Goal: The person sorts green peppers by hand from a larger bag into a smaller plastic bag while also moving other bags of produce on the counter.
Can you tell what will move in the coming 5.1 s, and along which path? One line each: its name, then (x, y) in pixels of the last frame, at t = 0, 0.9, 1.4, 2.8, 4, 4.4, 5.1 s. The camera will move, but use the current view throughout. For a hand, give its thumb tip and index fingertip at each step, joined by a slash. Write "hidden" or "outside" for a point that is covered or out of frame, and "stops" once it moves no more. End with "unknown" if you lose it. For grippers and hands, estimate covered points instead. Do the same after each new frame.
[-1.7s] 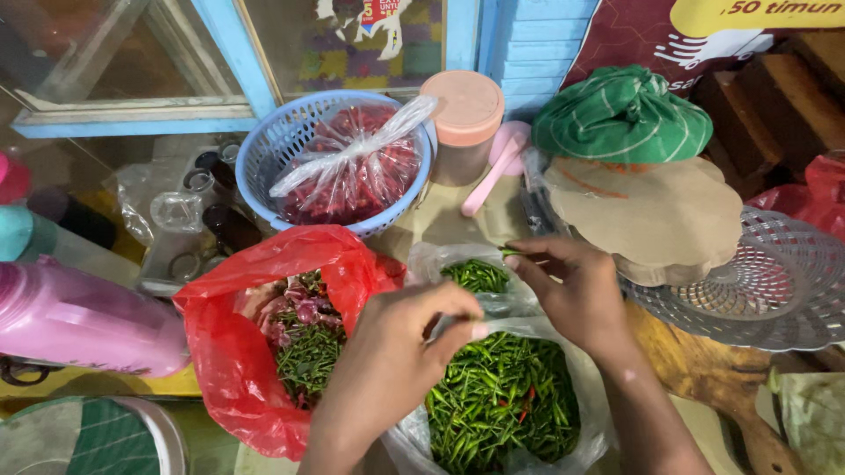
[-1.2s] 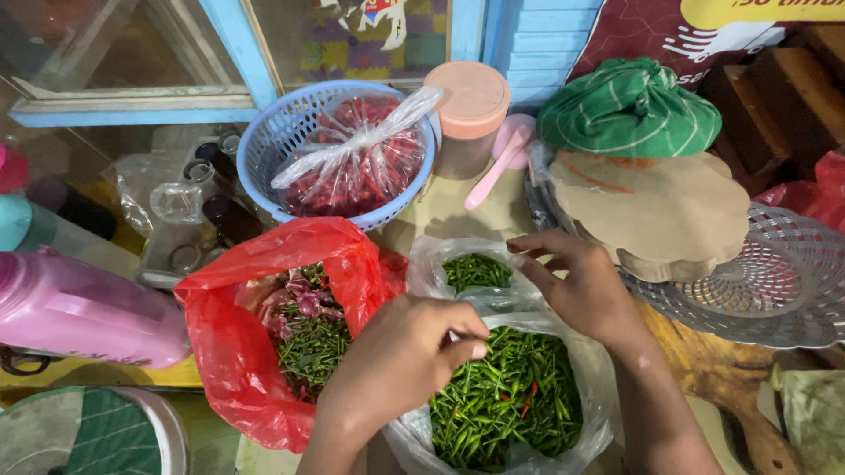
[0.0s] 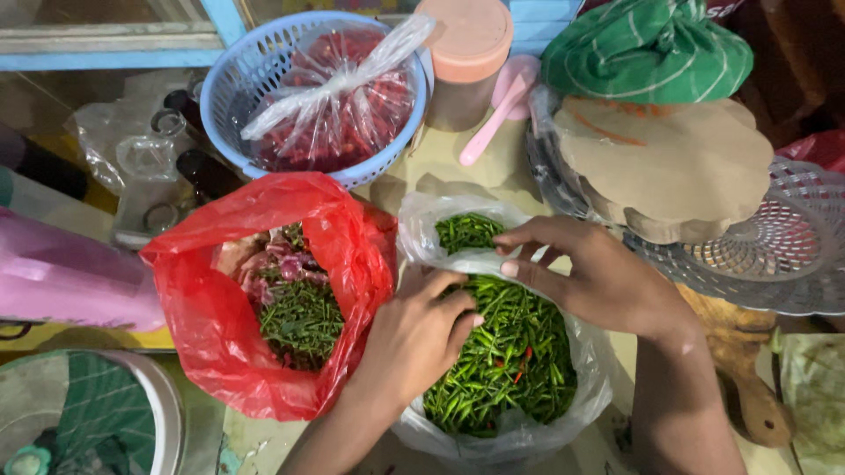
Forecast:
left hand: (476, 320)/(464, 312) (462, 297)/(466, 277) (474, 285)/(476, 266) (484, 237)/(477, 216) (472, 293)/(480, 286) (481, 290)/(485, 280) (505, 275)/(507, 257)
right hand: (509, 274)/(500, 242) (523, 294)/(515, 275) (512, 289)/(501, 262) (502, 260)/(487, 255) (533, 311)/(516, 293) (528, 302)/(513, 274) (536, 285)/(526, 261)

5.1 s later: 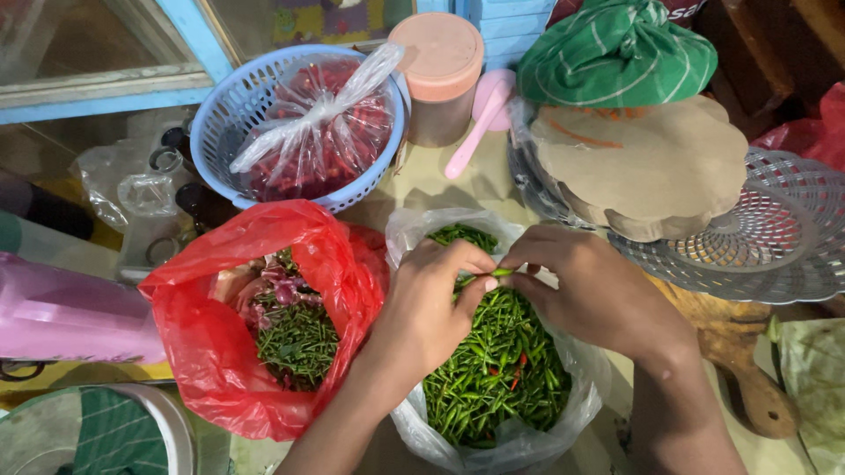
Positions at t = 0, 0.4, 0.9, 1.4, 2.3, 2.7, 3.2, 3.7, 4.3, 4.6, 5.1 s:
green chili pepper: (500, 272) (498, 267) (497, 269) (500, 244) hidden hidden hidden hidden hidden hidden hidden
green chili pepper: hidden hidden hidden hidden (476, 253) (481, 258) (496, 229) hidden hidden hidden hidden
left hand: (484, 281)/(484, 264) (485, 275)/(479, 262) (488, 274)/(481, 271) (456, 251)/(449, 250) (452, 237)/(448, 236) (466, 258)/(453, 252) (483, 293)/(471, 289) (459, 293)/(469, 276) (461, 284)/(460, 277) (459, 279)/(460, 270) (460, 278)/(451, 263)
right hand: (513, 289)/(503, 267) (506, 287)/(498, 261) (514, 279)/(498, 261) (506, 250)/(503, 233) (479, 274)/(477, 248) (488, 276)/(482, 250) (502, 244)/(501, 227) (496, 244)/(518, 158) (496, 290)/(489, 277) (493, 299)/(481, 280) (492, 301)/(477, 287)

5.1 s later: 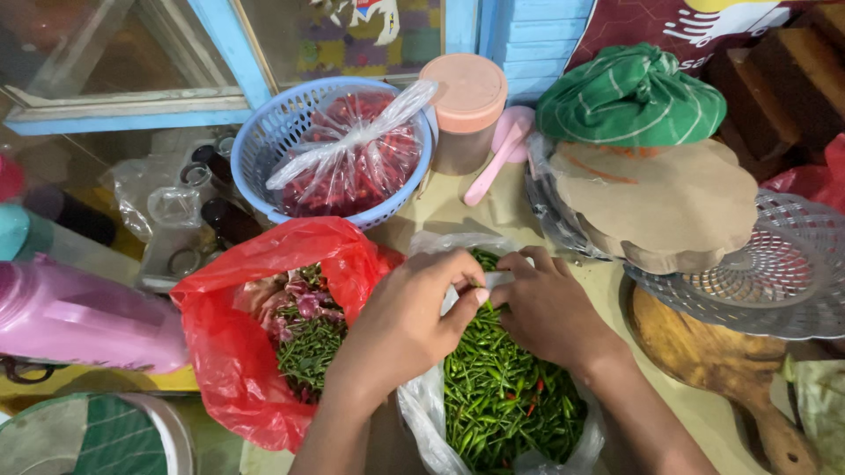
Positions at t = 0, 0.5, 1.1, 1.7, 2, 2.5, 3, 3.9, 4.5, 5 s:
green chili pepper: hidden (479, 295) (522, 268) (519, 257) (519, 250) (521, 262) (518, 278) (516, 246) hidden hidden
left hand: (482, 293)/(474, 279) (457, 294)/(451, 278) (500, 283)/(494, 268) (506, 263)/(501, 243) (503, 257)/(501, 242) (498, 268)/(496, 253) (505, 280)/(501, 275) (482, 330)/(476, 318) (474, 307)/(473, 284) (445, 259)/(406, 238)
right hand: (506, 320)/(492, 307) (503, 304)/(496, 283) (523, 281)/(517, 258) (521, 277)/(520, 248) (528, 262)/(528, 237) (519, 274)/(517, 251) (529, 287)/(523, 277) (529, 256)/(515, 238) (524, 250)/(529, 226) (526, 267)/(536, 252)

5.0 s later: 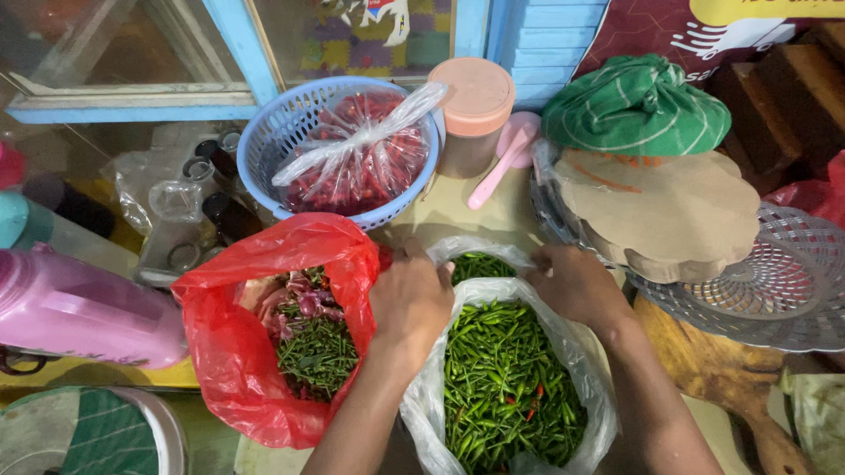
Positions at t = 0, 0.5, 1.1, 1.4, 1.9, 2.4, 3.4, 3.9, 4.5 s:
small clear plastic bag of green peppers: (481, 265) (482, 247) (482, 248) (491, 263) (499, 245) (688, 274) (594, 432) (549, 427) (483, 420)
large clear plastic bag of green peppers: (511, 385) (511, 385) (511, 385) (511, 385) (507, 387) (496, 363) (489, 247) stops
left hand: (447, 265)/(408, 243) (445, 244)/(432, 230) (491, 316)/(440, 278) (473, 258)/(454, 232) (488, 297)/(461, 267) (482, 230)/(484, 217) (522, 411)/(519, 399) (578, 447)/(499, 366) (406, 370)/(428, 382)
right hand: (526, 274)/(536, 259) (537, 239)/(540, 236) (516, 264)/(530, 241) (510, 252)/(517, 237) (524, 210)/(520, 187) (742, 213)/(729, 159) (636, 417)/(634, 367) (588, 432)/(588, 420) (549, 366)/(529, 346)

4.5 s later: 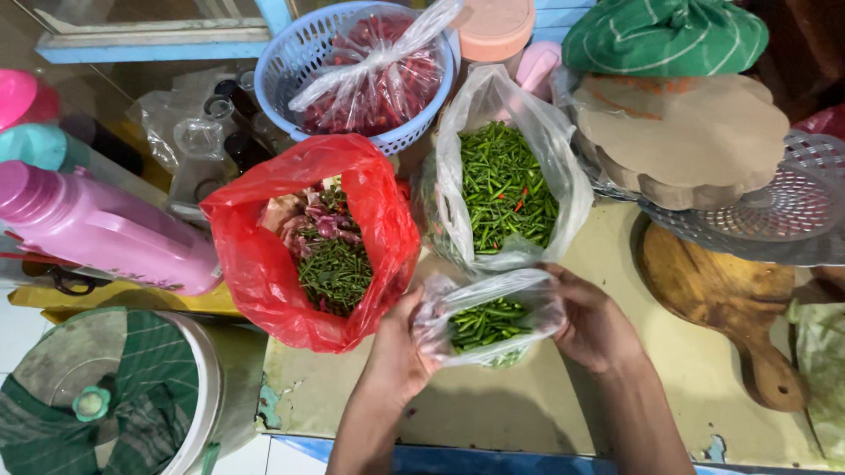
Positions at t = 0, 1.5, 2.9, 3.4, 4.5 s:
left hand: (419, 285)/(439, 296) (463, 357)/(444, 276) (468, 211)/(464, 199) (481, 220)/(477, 209) (466, 213)/(463, 210)
right hand: (555, 284)/(537, 266) (504, 349)/(509, 276) (496, 238)/(503, 219) (499, 233)/(502, 217) (519, 284)/(501, 266)

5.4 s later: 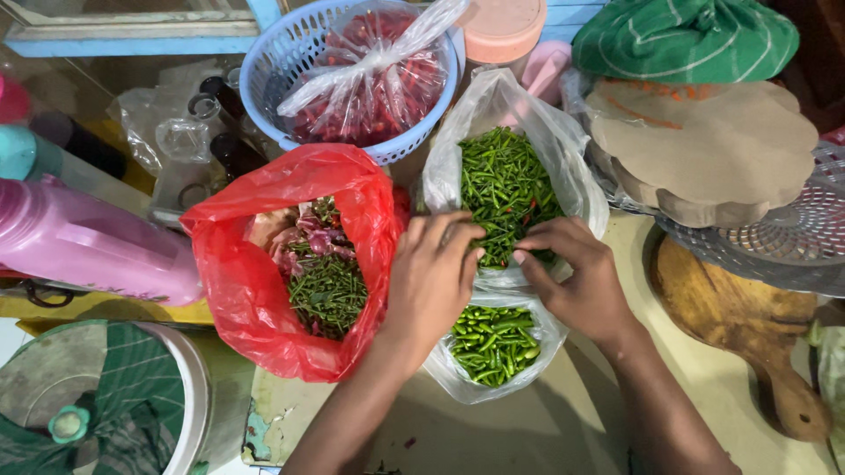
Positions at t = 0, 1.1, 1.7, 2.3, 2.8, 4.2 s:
left hand: (476, 252)/(479, 230) (492, 257)/(485, 248) (487, 258)/(488, 246) (477, 258)/(479, 244) (477, 254)/(481, 229) (484, 253)/(480, 240)
right hand: (522, 260)/(523, 246) (505, 270)/(507, 251) (509, 268)/(512, 260) (521, 273)/(523, 258) (509, 274)/(514, 255) (533, 282)/(518, 265)

